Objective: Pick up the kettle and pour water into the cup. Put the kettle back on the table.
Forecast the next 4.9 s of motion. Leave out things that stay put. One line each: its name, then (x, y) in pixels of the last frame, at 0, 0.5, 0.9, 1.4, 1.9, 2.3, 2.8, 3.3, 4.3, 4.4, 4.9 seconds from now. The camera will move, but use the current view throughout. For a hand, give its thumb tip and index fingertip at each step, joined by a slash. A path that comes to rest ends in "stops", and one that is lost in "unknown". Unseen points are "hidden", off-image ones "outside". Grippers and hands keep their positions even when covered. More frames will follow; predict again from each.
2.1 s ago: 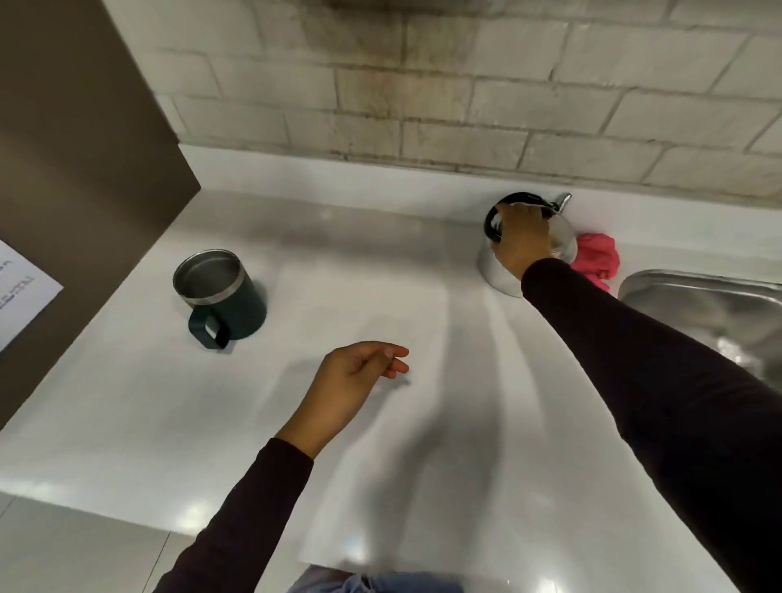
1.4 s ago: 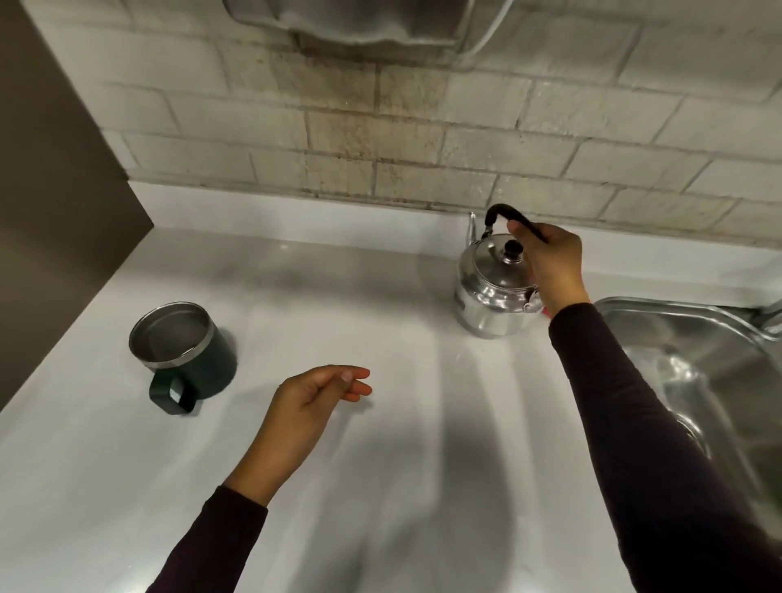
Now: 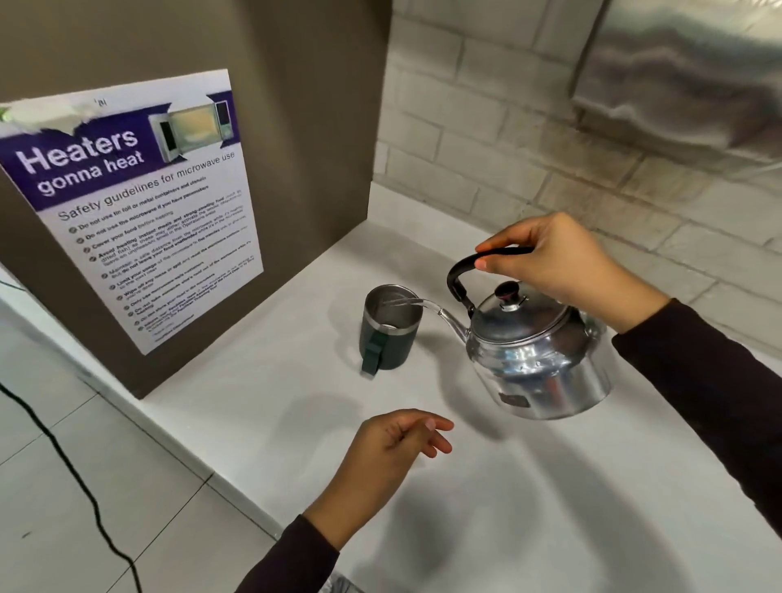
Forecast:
silver kettle with black handle: (535, 348) (548, 345) (563, 341) (567, 338) (570, 332) (569, 332) (551, 385) (621, 410) (676, 392) stops
left hand: (430, 416)/(458, 427) (431, 410)/(459, 423) (432, 407)/(461, 419) (436, 409)/(465, 421) (437, 409)/(465, 422) (438, 408)/(467, 421) (450, 397)/(477, 409) (528, 410)/(555, 426) (596, 424)/(631, 441) (595, 424)/(631, 440) (558, 407)/(589, 421)
right hand: (473, 262)/(470, 248) (463, 253)/(463, 245) (463, 252)/(464, 242) (463, 250)/(464, 244) (460, 242)/(463, 238) (465, 241)/(466, 238) (548, 285)/(578, 315) (717, 345)/(747, 383) (705, 333)/(693, 337) (685, 324)/(681, 343) (636, 328)/(655, 334)

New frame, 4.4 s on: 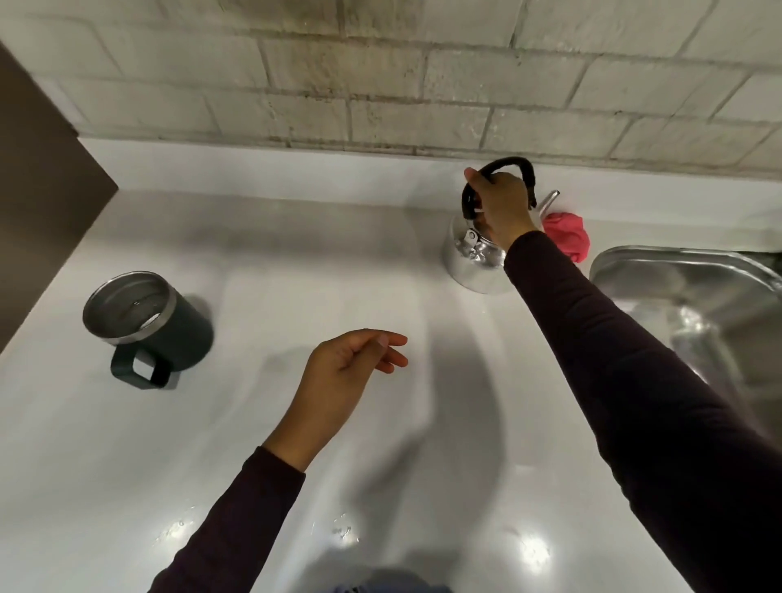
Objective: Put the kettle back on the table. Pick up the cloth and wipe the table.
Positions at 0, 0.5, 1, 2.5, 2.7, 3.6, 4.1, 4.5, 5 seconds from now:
dark green mug with steel rim: (148, 326) (148, 326) (148, 326) (148, 326) (148, 326) (138, 326) (43, 324) (15, 334) (59, 316)
red cloth: (567, 236) (567, 236) (567, 236) (327, 327) (283, 354) (288, 279) (220, 337) (222, 281) (204, 398)
left hand: (378, 336)/(408, 340) (326, 343)/(355, 345) (371, 343)/(397, 350) (163, 371)/(194, 369) (73, 388)/(108, 372) (127, 352)/(115, 381) (24, 355)/(14, 393) outside (32, 352)/(15, 392)
right hand: (468, 172)/(470, 195) (433, 196)/(456, 193) (506, 280)/(513, 299) (340, 306)/(332, 314) (295, 334)/(298, 321) (264, 301)/(269, 269) (198, 353)/(191, 324) (204, 293)/(198, 278) (197, 417)/(188, 409)

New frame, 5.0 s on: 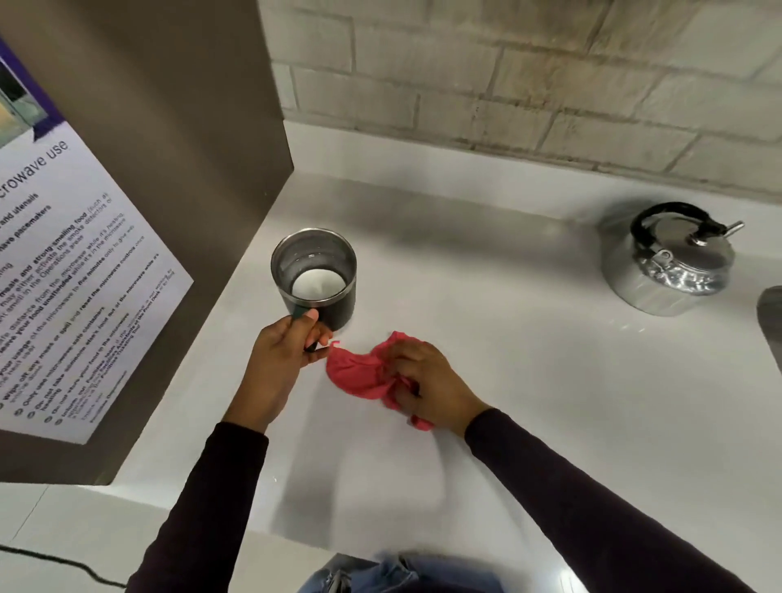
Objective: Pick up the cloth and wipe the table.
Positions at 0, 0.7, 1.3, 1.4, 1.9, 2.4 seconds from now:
dark green mug with steel rim: (315, 279) (359, 290) (355, 298) stops
red cloth: (376, 373) (424, 381) (529, 410) (591, 410) outside (737, 276)
left hand: (310, 307)/(307, 340) (356, 311)/(355, 338) (429, 333)/(440, 357) (478, 336)/(489, 359) (666, 342)/(680, 364) (652, 324)/(675, 347)
right hand: (397, 389)/(386, 380) (441, 396)/(434, 387) (536, 363)/(538, 379) (597, 360)/(599, 386) outside (736, 265)/(739, 269)

